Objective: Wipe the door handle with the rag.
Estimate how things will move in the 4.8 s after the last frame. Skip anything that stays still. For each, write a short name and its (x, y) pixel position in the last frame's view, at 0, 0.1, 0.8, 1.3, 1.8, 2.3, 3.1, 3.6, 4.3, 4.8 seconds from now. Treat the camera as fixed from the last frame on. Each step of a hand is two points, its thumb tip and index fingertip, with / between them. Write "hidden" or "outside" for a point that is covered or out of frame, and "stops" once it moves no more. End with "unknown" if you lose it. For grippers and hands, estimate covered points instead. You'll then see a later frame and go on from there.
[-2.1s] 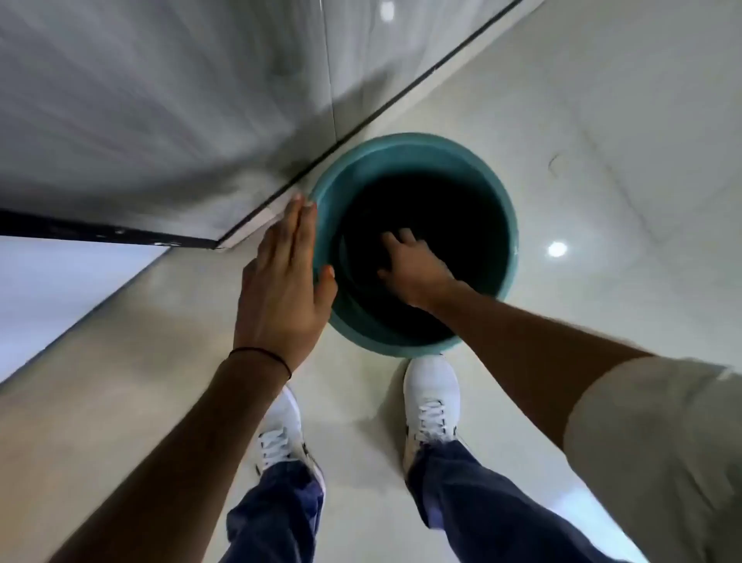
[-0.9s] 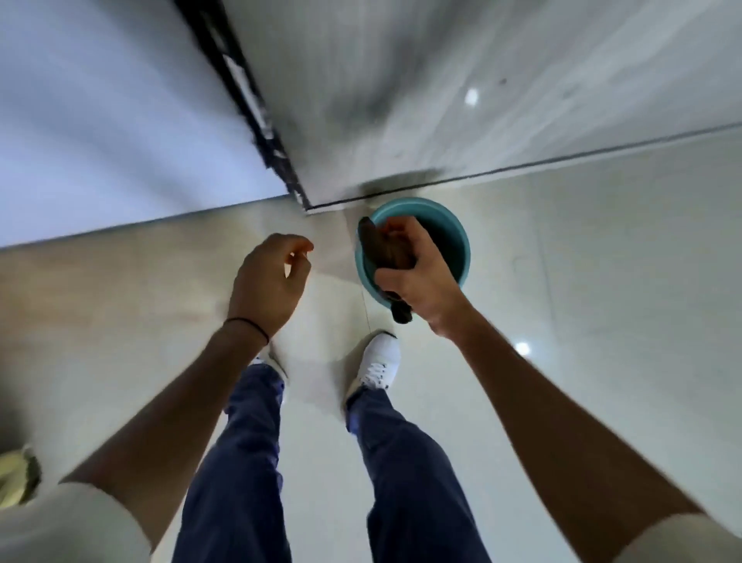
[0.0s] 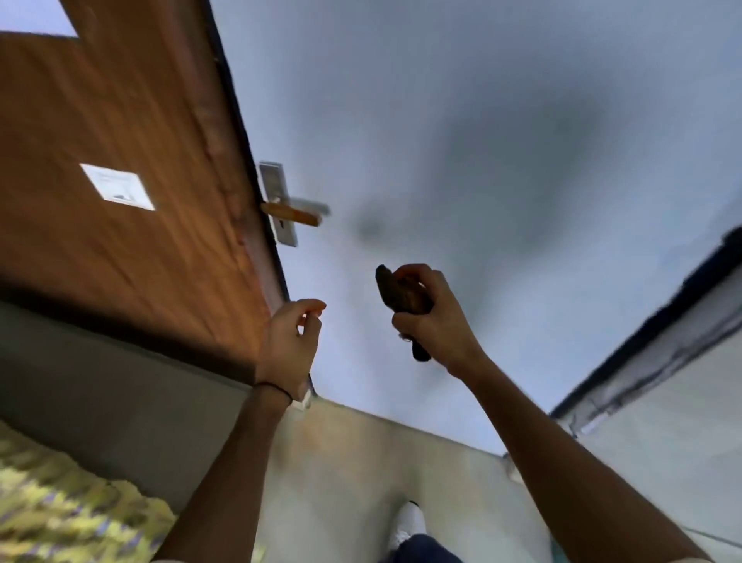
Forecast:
dark brown checked rag: (403, 302) (378, 260) (296, 213) (281, 209) (282, 210) (268, 203) (276, 202) (270, 199) (290, 209) (286, 223)
left hand: (311, 316)/(323, 308) (287, 281)/(298, 272) (244, 208)/(201, 179) (239, 210)/(205, 184) (240, 212)/(204, 181) (240, 212)/(207, 184) stops
right hand: (397, 324)/(394, 283) (371, 280)/(371, 243) (308, 235)/(301, 202) (297, 225)/(291, 198) (299, 225)/(294, 199) (276, 204)/(274, 196) (287, 204)/(289, 200) (267, 198)/(276, 199) (302, 218)/(288, 195) (290, 226)/(290, 212)

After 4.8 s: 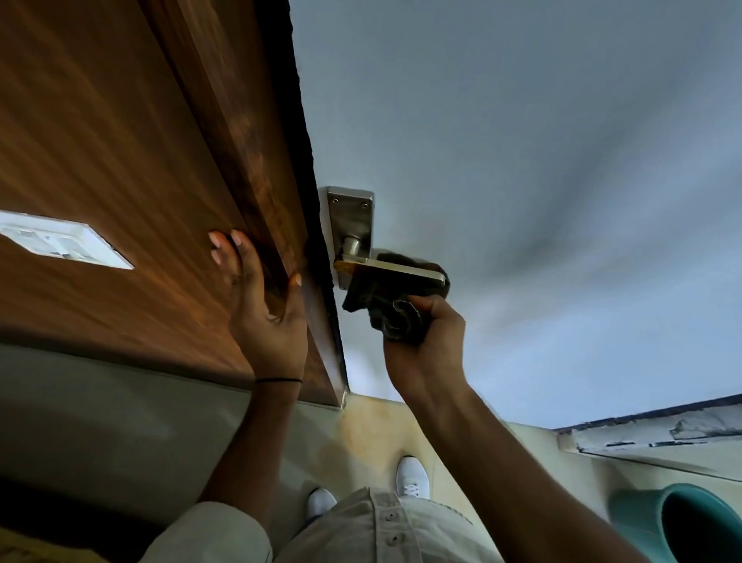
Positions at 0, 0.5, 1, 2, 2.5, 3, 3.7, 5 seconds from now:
dark brown checked rag: (392, 297) (343, 293) (361, 297) (358, 259) (346, 259) (359, 275) (468, 326) (416, 294)
left hand: (298, 273)/(235, 240) (293, 285)/(234, 240) (298, 278)/(236, 240) (296, 273)/(237, 239) (297, 272)/(239, 238) (294, 273)/(240, 238) (291, 319)/(271, 294) (398, 288)/(431, 278)
right hand: (402, 306)/(394, 273) (356, 300)/(349, 273) (376, 308)/(363, 272) (365, 274)/(357, 247) (358, 279)/(347, 252) (383, 296)/(358, 255) (482, 311)/(464, 299) (453, 253)/(418, 268)

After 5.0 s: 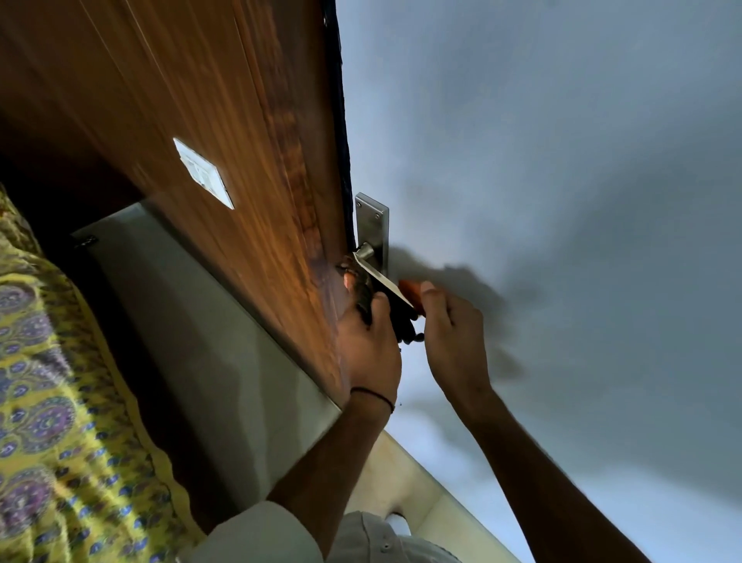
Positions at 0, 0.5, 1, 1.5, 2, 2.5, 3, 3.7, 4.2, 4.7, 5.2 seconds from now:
dark brown checked rag: (385, 306) (396, 287) (375, 289) (376, 289) (367, 287) (366, 282) (352, 260) (360, 288) (370, 296) (365, 241) (382, 295)
left hand: (376, 296)/(400, 297) (398, 294)/(383, 259) (362, 281)/(355, 255) (369, 285)/(375, 279) (362, 281)/(360, 260) (344, 269)/(348, 259) (338, 244)/(349, 240) (334, 254)/(353, 259) (337, 280)/(347, 275) (364, 240)/(349, 234) (362, 261)/(388, 269)

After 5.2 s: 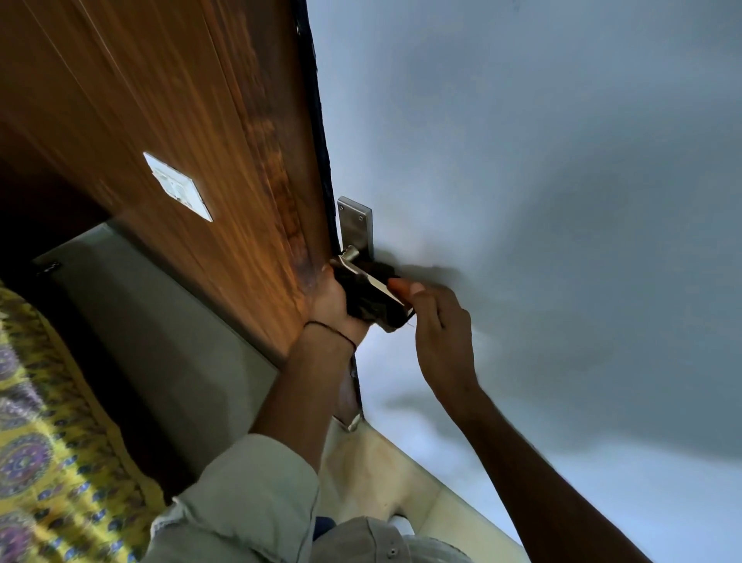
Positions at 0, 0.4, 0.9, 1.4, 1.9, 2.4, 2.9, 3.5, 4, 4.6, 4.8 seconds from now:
dark brown checked rag: (371, 295) (363, 289) (349, 261) (354, 270) (367, 281) (364, 290) (421, 265) (362, 269) (341, 264) (348, 259) (368, 280)
left hand: (348, 263)/(375, 269) (323, 282)/(337, 280) (361, 271)/(359, 260) (369, 275)/(364, 261) (374, 278)/(382, 270) (320, 254)/(353, 254) (327, 249)/(335, 251) (333, 252)/(337, 259) (330, 264)/(336, 263) (332, 262)/(336, 260) (335, 254)/(339, 262)
right hand: (418, 287)/(386, 281) (424, 286)/(394, 277) (423, 286)/(393, 280) (420, 284)/(390, 278) (421, 283)/(388, 281) (382, 291)/(392, 271) (425, 269)/(425, 231) (371, 280)/(376, 277) (361, 268)/(363, 263) (352, 268)/(362, 256) (387, 299)/(385, 283)

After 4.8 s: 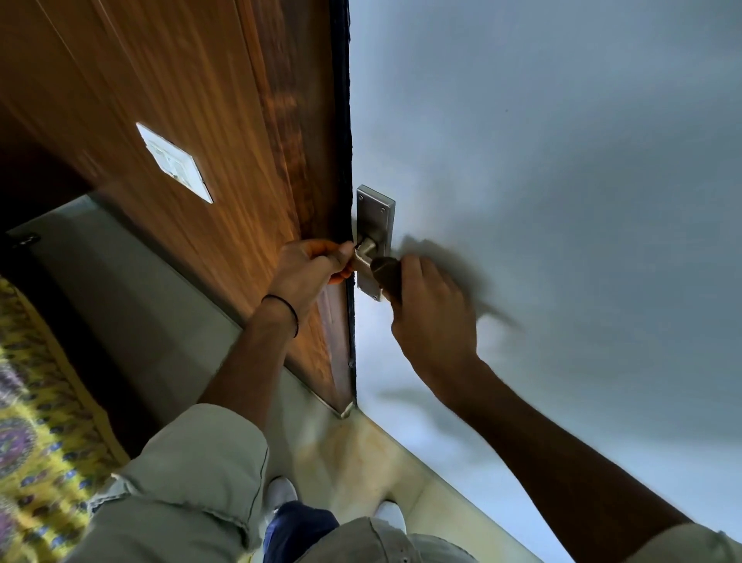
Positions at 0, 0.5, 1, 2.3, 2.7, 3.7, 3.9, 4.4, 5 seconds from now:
dark brown checked rag: (387, 276) (398, 284) (378, 269) (394, 298) (365, 258) (340, 274) (360, 298) (382, 304) (364, 287)
left hand: (351, 246)/(356, 256) (348, 245)/(354, 252) (348, 246)/(353, 253) (389, 301)/(384, 283) (358, 270)/(339, 236) (322, 261)/(336, 253) (338, 282)/(353, 275) (362, 282)/(395, 270) (348, 290)/(351, 276)
right hand: (406, 298)/(405, 281) (406, 291)/(411, 282) (384, 277)/(390, 268) (432, 279)/(406, 279) (434, 283)/(404, 279) (433, 284)/(405, 280) (428, 284)/(407, 281) (428, 290)/(411, 282) (422, 286)/(411, 296)

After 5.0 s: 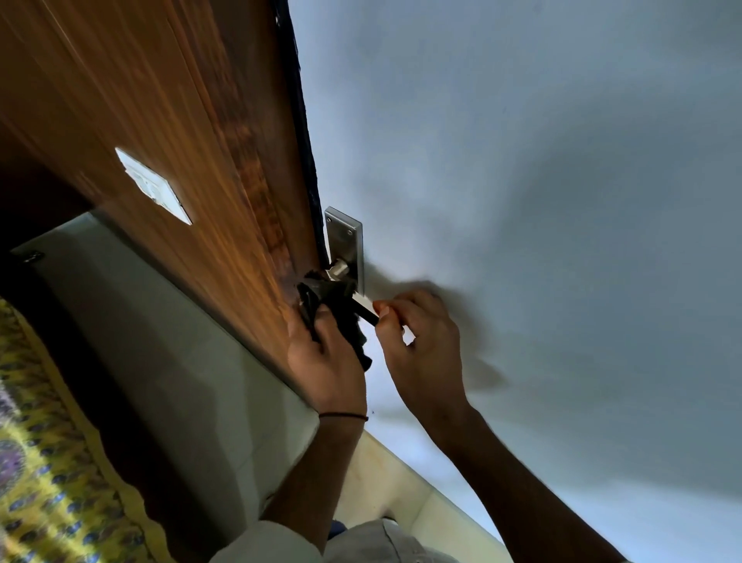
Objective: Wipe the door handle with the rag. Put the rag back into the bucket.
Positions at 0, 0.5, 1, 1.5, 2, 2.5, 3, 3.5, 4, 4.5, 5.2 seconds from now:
dark brown checked rag: (334, 311) (334, 280) (315, 329) (362, 277) (354, 283) (375, 298) (435, 397) (427, 507) outside outside outside
left hand: (317, 315)/(320, 300) (319, 286)/(329, 261) (289, 310)/(319, 295) (296, 254)/(360, 243) (321, 284)/(326, 264) (320, 275)/(327, 264) (330, 280)/(338, 272) (397, 474)/(417, 476) outside outside outside
right hand: (389, 310)/(380, 320) (391, 305)/(386, 326) (369, 298)/(371, 277) (335, 306)/(368, 240) (364, 298)/(356, 273) (385, 305)/(373, 287) (449, 393)/(432, 359) (430, 517)/(442, 497) outside outside outside

